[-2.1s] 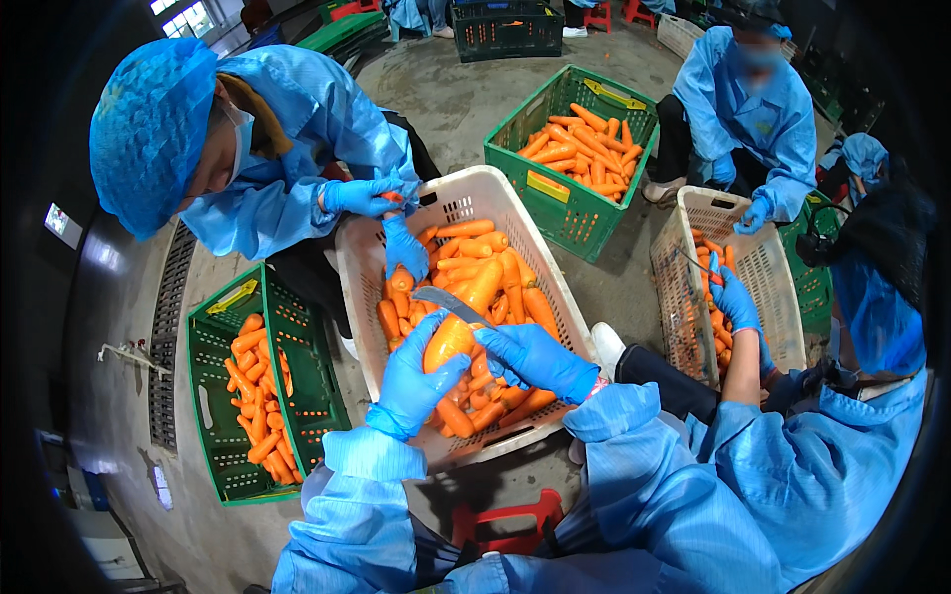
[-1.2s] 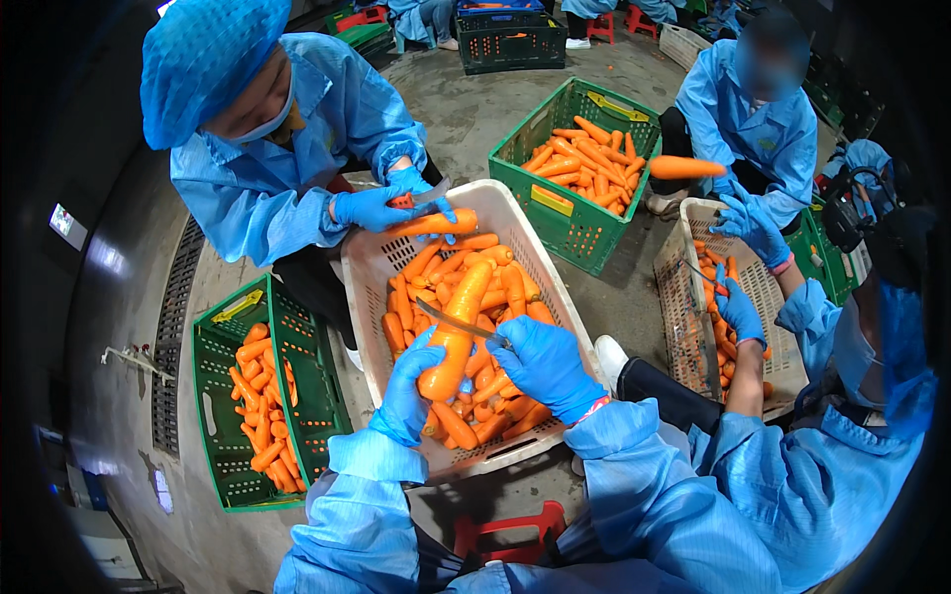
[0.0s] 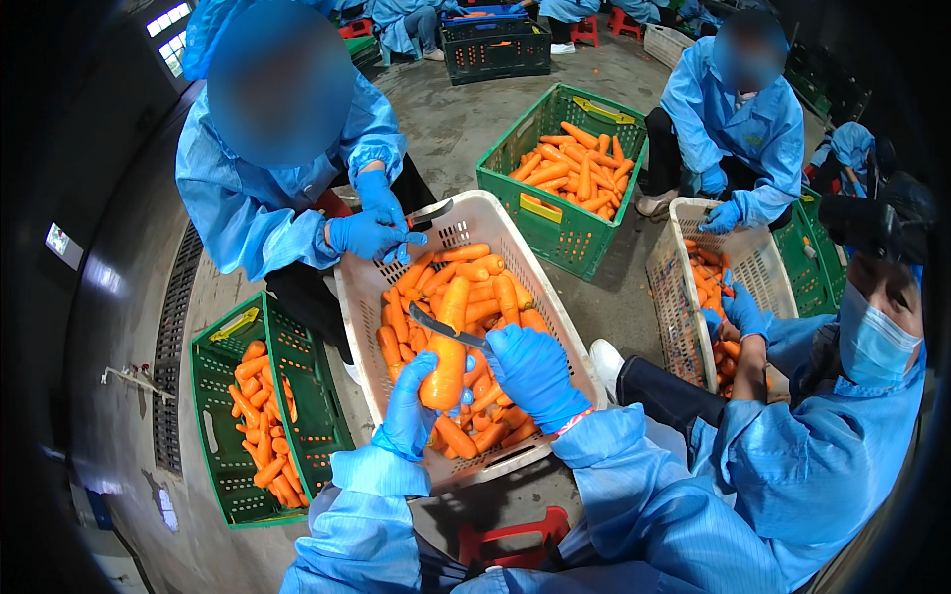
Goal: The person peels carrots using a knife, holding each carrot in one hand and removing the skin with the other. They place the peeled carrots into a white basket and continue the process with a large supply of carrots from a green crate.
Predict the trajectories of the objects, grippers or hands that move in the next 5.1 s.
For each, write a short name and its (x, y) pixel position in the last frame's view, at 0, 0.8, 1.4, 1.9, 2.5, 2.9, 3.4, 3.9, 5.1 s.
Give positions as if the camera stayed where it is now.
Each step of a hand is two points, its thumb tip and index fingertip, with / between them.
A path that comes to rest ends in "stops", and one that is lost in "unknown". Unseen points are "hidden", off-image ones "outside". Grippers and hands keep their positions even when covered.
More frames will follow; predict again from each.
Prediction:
curved peeling knife: (458, 336) (460, 332) (459, 335) (461, 332) (476, 304) (484, 297) (485, 316) (480, 305) (500, 298)
long thick carrot: (447, 346) (459, 356) (452, 355) (460, 362) (442, 354) (460, 363) (465, 365) (463, 348) (435, 369)
left hand: (425, 353)/(457, 354) (434, 356)/(468, 361) (434, 364)/(462, 363) (446, 367)/(468, 366) (431, 358)/(453, 356) (444, 364)/(468, 348) (451, 379)/(461, 350) (448, 366)/(462, 342) (419, 354)/(465, 362)
right hand: (490, 348)/(499, 347) (501, 340)/(502, 339) (487, 350)/(497, 343) (493, 339)/(502, 338) (486, 330)/(495, 331) (500, 326)/(501, 325) (490, 339)/(498, 346) (496, 320)/(497, 357) (499, 333)/(500, 324)

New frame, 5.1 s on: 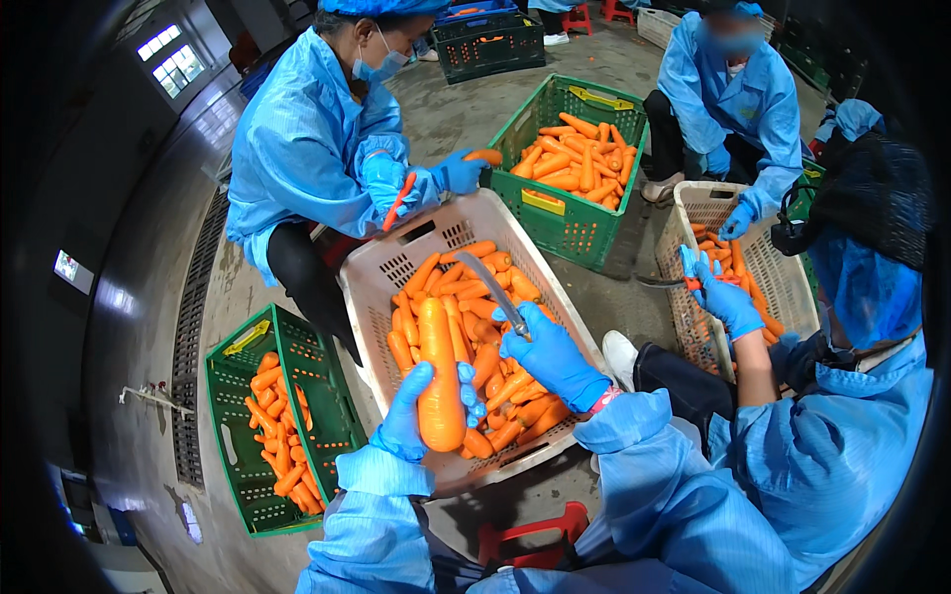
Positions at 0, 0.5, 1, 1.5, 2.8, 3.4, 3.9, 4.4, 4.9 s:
curved peeling knife: (502, 301) (483, 328) (472, 340) (499, 342) (519, 330) (470, 350) stops
long thick carrot: (438, 377) (454, 359) (453, 367) (490, 411) (453, 355) (454, 355) (447, 354) (452, 355) (443, 353)
left hand: (422, 364)/(468, 369) (463, 379)/(458, 365) (462, 386)/(450, 367) (505, 430)/(497, 390) (465, 360)/(469, 352) (471, 370)/(460, 348) (461, 365)/(460, 360) (466, 369)/(450, 356) (461, 367)/(451, 355)
right hand: (503, 337)/(504, 327) (501, 343)/(499, 321) (498, 344)/(506, 339) (516, 357)/(524, 350) (494, 339)/(501, 328) (502, 356)/(502, 346) (488, 359)/(501, 353) stops

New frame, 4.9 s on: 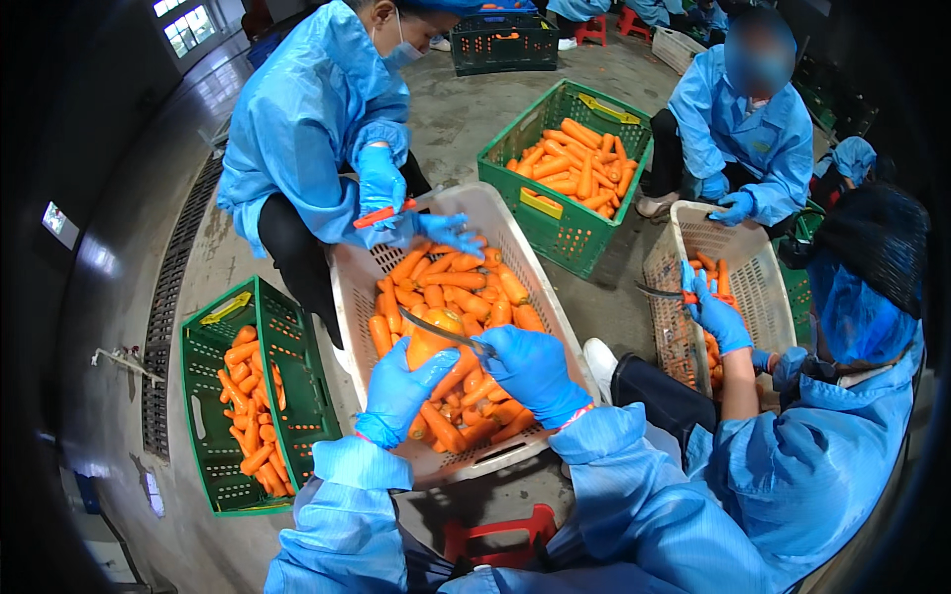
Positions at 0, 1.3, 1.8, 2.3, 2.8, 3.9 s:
curved peeling knife: (458, 339) (463, 337) (484, 358) (496, 378) (503, 342) (549, 336)
long thick carrot: (432, 342) (444, 373) (482, 423) (379, 375) hidden hidden
left hand: (450, 357)/(439, 345) (461, 364)/(463, 372) (478, 448)/(482, 400) (344, 339)/(381, 346) (286, 327)/(303, 311) (478, 392)/(473, 381)
right hand: (479, 352)/(487, 347) (489, 349)/(493, 343) (502, 367)/(507, 364) (511, 390)/(521, 376) (520, 362)/(532, 353) (556, 357)/(571, 349)

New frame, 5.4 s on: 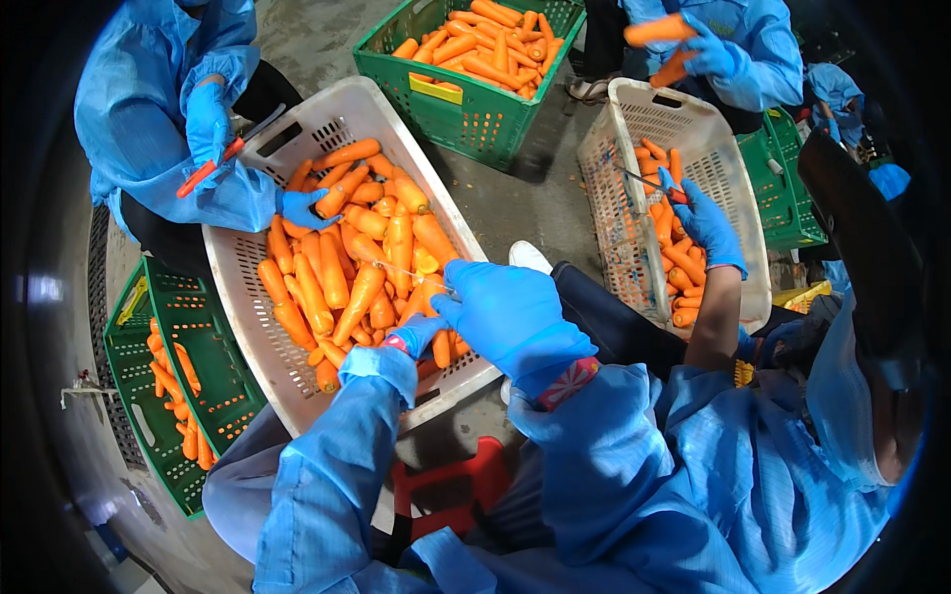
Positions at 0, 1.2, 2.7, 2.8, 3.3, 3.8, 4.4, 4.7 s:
curved peeling knife: (423, 278) (364, 222) (587, 149) (588, 142) (437, 210) (375, 218) (389, 214) (414, 195)
large orange carrot: hidden (292, 317) (401, 62) outside hidden hidden hidden hidden
large tapered carrot: hidden (334, 346) (452, 276) (448, 272) (373, 324) (339, 336) (347, 311) (355, 306)
left hand: (451, 323)/(441, 322) (332, 393)/(327, 299) (329, 78)/(395, 98) (340, 33)/(409, 57) (351, 377)/(368, 350) (312, 378)/(308, 336) (352, 360)/(341, 313) (351, 394)/(314, 307)
right hand: (439, 304)/(459, 291) (342, 283)/(331, 240) (519, 197)/(515, 149) (522, 190)/(515, 144) (385, 283)/(382, 243) (338, 287)/(347, 252) (345, 267)/(356, 247) (364, 242)/(377, 226)

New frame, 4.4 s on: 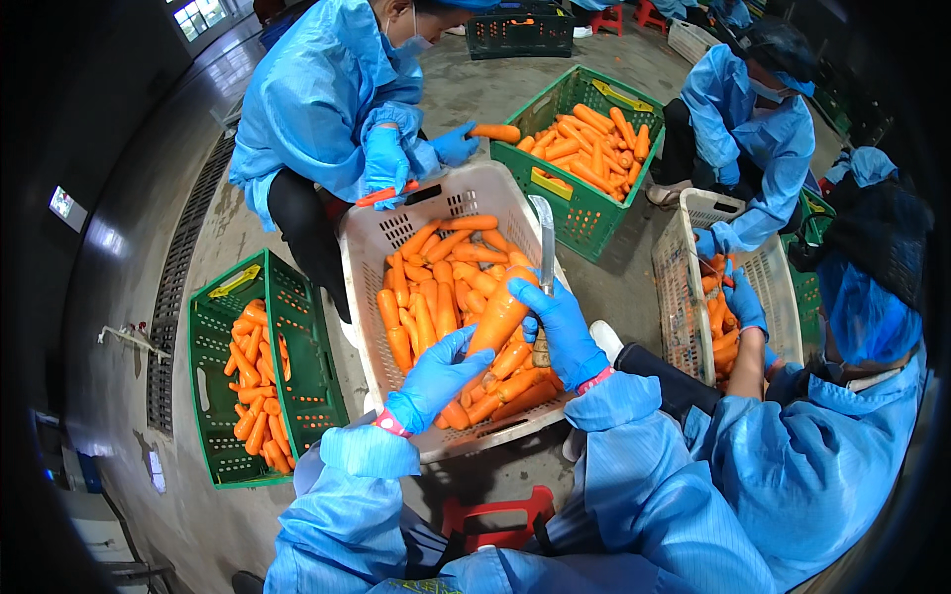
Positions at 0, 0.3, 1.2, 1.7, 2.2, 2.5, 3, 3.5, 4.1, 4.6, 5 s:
curved peeling knife: (547, 261) (565, 253) (552, 248) (556, 248) (529, 255) (508, 259) (476, 290) (484, 293) (477, 290) (474, 283) (468, 298)
large tapered carrot: (498, 322) (510, 317) (503, 322) (505, 319) (482, 334) (455, 319) (461, 325) (461, 326) (460, 325) (456, 304) (448, 304)
left hand: (490, 359)/(482, 329) (479, 387)/(472, 315) (446, 331)/(454, 313) (451, 316)/(464, 314) (458, 309)/(502, 324) (428, 303)/(474, 314) (434, 307)/(474, 320) (436, 304)/(473, 322) (434, 305)/(469, 324) (429, 289)/(465, 305) (420, 291)/(457, 302)
right hand: (517, 286)/(514, 281) (534, 273)/(532, 269) (528, 275)/(518, 268) (531, 274)/(521, 270) (509, 283)/(496, 273) (510, 291)/(505, 295) (493, 313)/(497, 320) (485, 322)/(495, 317) (479, 316)/(483, 321) (505, 308)/(495, 281) (498, 318)/(490, 294)

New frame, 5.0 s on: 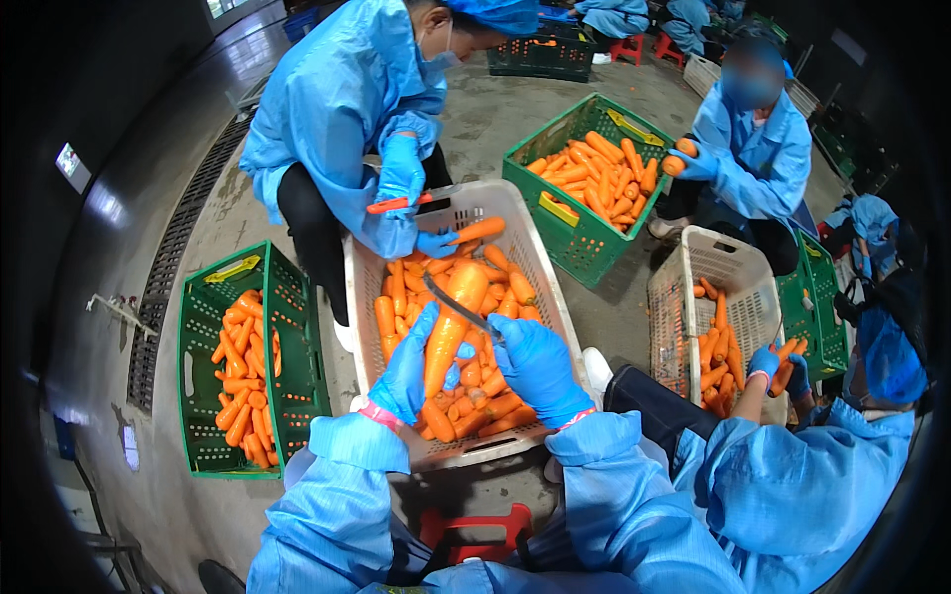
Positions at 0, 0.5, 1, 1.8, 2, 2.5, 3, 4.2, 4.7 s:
curved peeling knife: (473, 318) (469, 323) (464, 316) (463, 314) (484, 319) (511, 295) (546, 286) (472, 332) (465, 324)
large tapered carrot: (452, 322) (458, 329) (458, 335) (460, 343) (459, 339) (460, 338) (465, 316) (451, 330) (453, 345)
left hand: (426, 307)/(460, 320) (432, 313)/(466, 322) (437, 315)/(466, 332) (440, 319)/(469, 345) (440, 320)/(467, 344) (442, 324)/(465, 341) (473, 342)/(449, 303) (463, 344)/(443, 324) (472, 365)/(440, 335)
right hand: (499, 341)/(494, 317) (499, 344)/(494, 325) (505, 343)/(501, 331) (498, 345)/(498, 338) (491, 341)/(495, 336) (501, 324)/(502, 333) (527, 305)/(523, 319) (502, 340)/(504, 329) (506, 344)/(507, 341)

